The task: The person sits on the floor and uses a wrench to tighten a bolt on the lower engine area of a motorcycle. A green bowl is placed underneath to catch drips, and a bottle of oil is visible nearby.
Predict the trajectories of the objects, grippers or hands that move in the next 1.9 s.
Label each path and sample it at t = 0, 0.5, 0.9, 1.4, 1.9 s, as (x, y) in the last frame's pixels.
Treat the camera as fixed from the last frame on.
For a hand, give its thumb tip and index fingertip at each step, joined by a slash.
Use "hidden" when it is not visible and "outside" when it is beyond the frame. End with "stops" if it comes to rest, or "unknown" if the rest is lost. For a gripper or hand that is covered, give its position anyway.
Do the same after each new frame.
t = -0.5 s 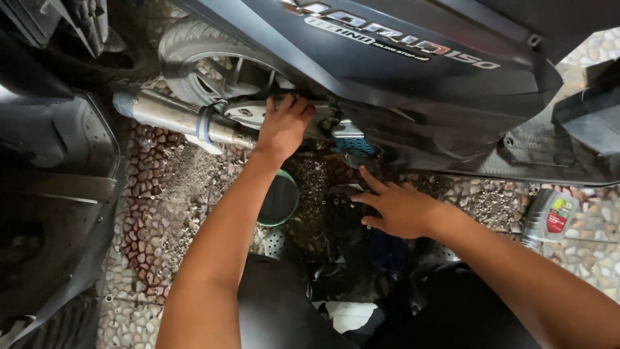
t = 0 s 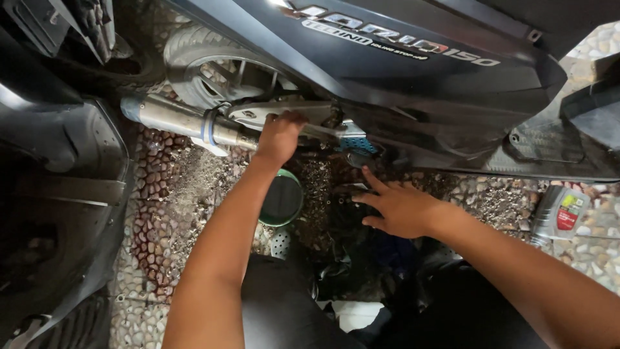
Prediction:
left hand: (295, 131)/(305, 124) (307, 144)/(314, 132) (316, 152)/(319, 132) (311, 141)/(319, 134) (314, 144)/(320, 137)

